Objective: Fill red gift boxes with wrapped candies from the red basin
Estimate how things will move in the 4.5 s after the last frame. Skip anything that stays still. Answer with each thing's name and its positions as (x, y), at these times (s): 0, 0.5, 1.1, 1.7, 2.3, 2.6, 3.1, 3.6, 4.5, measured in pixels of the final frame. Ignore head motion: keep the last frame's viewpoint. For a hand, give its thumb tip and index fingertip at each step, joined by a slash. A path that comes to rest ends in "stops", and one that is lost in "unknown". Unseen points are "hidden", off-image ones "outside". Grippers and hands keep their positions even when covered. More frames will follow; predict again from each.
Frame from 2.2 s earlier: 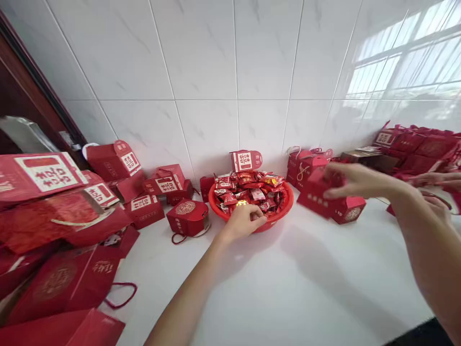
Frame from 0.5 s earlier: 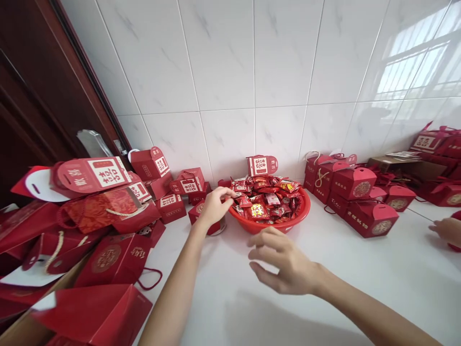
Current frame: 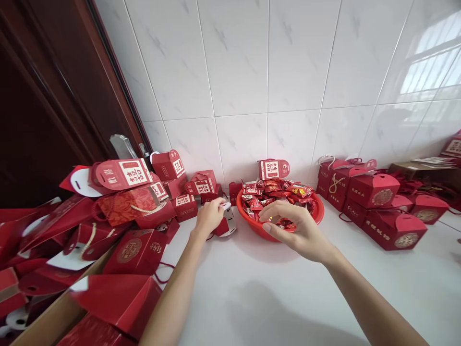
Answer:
red gift box with gold round emblem and cord handles: (222, 221) (260, 261) (268, 286) (275, 272) stops
large red snack packet with yellow lettering: (269, 212) (269, 212) (269, 212) (269, 212) (269, 212) (271, 212) (273, 203) (275, 206) (295, 192)
left hand: (219, 207)/(226, 204) (259, 224)/(264, 229) (248, 268)/(264, 244) (251, 268)/(264, 233) (263, 218)/(267, 216) (270, 227)/(271, 207) (275, 206)/(269, 205) (279, 219)/(273, 204) (268, 198)/(271, 199)
right hand: (264, 224)/(263, 228) (257, 253)/(278, 268) (305, 266)/(299, 262) (304, 248)/(304, 247) (278, 209)/(284, 215) (283, 204)/(287, 209) (277, 201)/(281, 212) (272, 211)/(278, 215) (293, 187)/(289, 190)

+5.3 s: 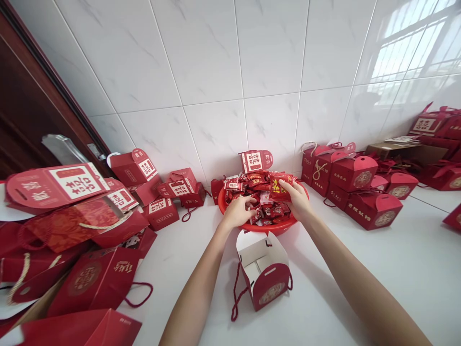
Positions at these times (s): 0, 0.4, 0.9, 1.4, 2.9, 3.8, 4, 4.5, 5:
red candy with round white label: hidden hidden hidden hidden hidden hidden hidden (258, 203) (261, 194)
small red and white wrapped candy: (255, 214) (249, 199) (241, 196) hidden hidden hidden hidden hidden hidden
left hand: (255, 211)/(258, 203) (248, 196)/(248, 190) (242, 198)/(247, 195) (238, 201)/(248, 198) (260, 215)/(259, 211) (252, 196)/(261, 197) (256, 207)/(260, 207) (258, 198)/(261, 192) (256, 189)/(253, 185)
right hand: (278, 179)/(277, 181) (278, 180)/(278, 182) (277, 180)/(277, 182) (277, 181)/(276, 181) (277, 181)/(275, 180) (278, 180)/(277, 180) (278, 180)/(277, 180) (279, 180)/(278, 179) (268, 190)/(270, 182)

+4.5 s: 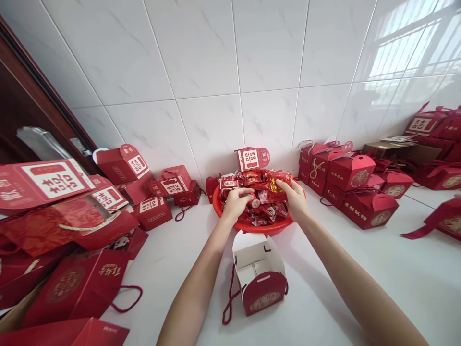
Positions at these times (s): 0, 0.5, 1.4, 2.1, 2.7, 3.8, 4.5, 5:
red candy with round white label: (254, 203) (257, 194) (269, 185) (269, 185) (270, 186) hidden hidden hidden
left hand: (254, 197)/(257, 192) (252, 188)/(249, 185) (256, 217)/(269, 207) (261, 215)/(264, 217) (259, 193)/(257, 187) (261, 200)/(259, 193) (261, 199)/(262, 189) (250, 192)/(251, 186)
right hand: (276, 179)/(275, 179) (265, 190)/(267, 182) (275, 184)/(280, 177) (275, 184)/(281, 178) (275, 183)/(281, 177) (266, 190)/(271, 182) (266, 192)/(269, 184) (269, 189)/(272, 181)

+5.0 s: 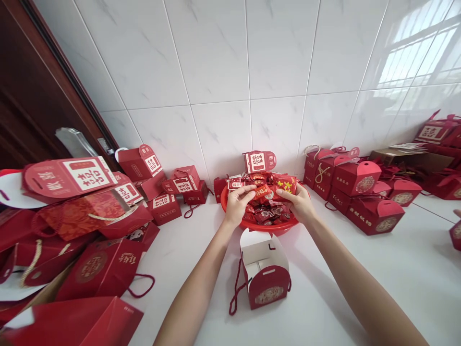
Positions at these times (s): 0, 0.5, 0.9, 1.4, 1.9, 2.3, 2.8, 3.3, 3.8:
red gift box with gold round emblem and cord handles: (266, 272) (266, 272) (266, 275) (266, 276) (268, 278) (262, 273) (264, 235) (270, 186) (279, 181)
large red snack packet with yellow lettering: (285, 185) (284, 185) (271, 197) (267, 215) (271, 214) (278, 201) (276, 205) (273, 209) (271, 213)
red candy with round white label: hidden (269, 196) (263, 222) (253, 280) (257, 284) (251, 277) (253, 240) hidden hidden
small orange-red wrapped candy: (262, 192) (262, 257) hidden hidden hidden (265, 277) (267, 235) hidden hidden
left hand: (257, 192)/(257, 187) (259, 228)/(263, 226) (247, 255)/(249, 243) (243, 259)/(248, 245) (245, 267)/(248, 258) (241, 257)/(249, 256) (231, 217)/(236, 222) (246, 203)/(252, 209) (253, 202)/(251, 190)
right hand: (275, 189)/(277, 182) (275, 191)/(277, 184) (266, 212)/(260, 200) (263, 207)/(260, 203) (267, 211)/(271, 212) (271, 197)/(273, 179) (270, 190)/(262, 201) unknown

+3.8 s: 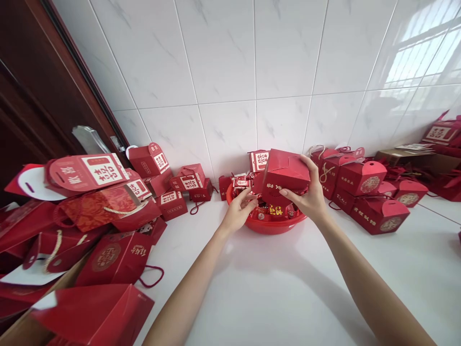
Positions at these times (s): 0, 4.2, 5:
red gift box with gold round emblem and cord handles: (285, 179) (365, 189) (365, 189)
red gift box with white double-happiness label: (189, 179) (187, 178) (272, 203)
left hand: (259, 199)/(257, 188) (182, 181)/(169, 170) (243, 196)/(242, 206)
right hand: (279, 189)/(298, 156) (293, 198)/(280, 189) (297, 180)/(280, 174)

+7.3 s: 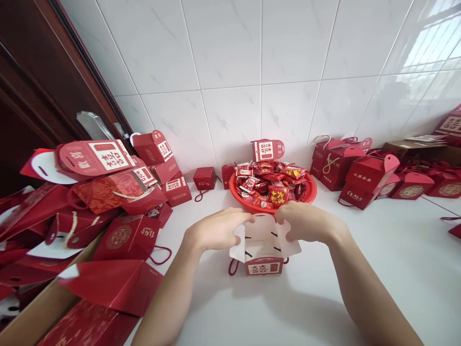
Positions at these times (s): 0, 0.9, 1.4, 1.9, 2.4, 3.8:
left hand: (234, 238)/(254, 224) (266, 268)/(254, 237) (268, 269)/(255, 240) (265, 267)/(256, 238) (265, 265)/(258, 235) (263, 259)/(256, 223)
right hand: (294, 235)/(285, 231) (285, 245)/(279, 233) (283, 246)/(278, 233) (281, 243)/(279, 232) (280, 241)/(278, 232) (280, 248)/(271, 227)

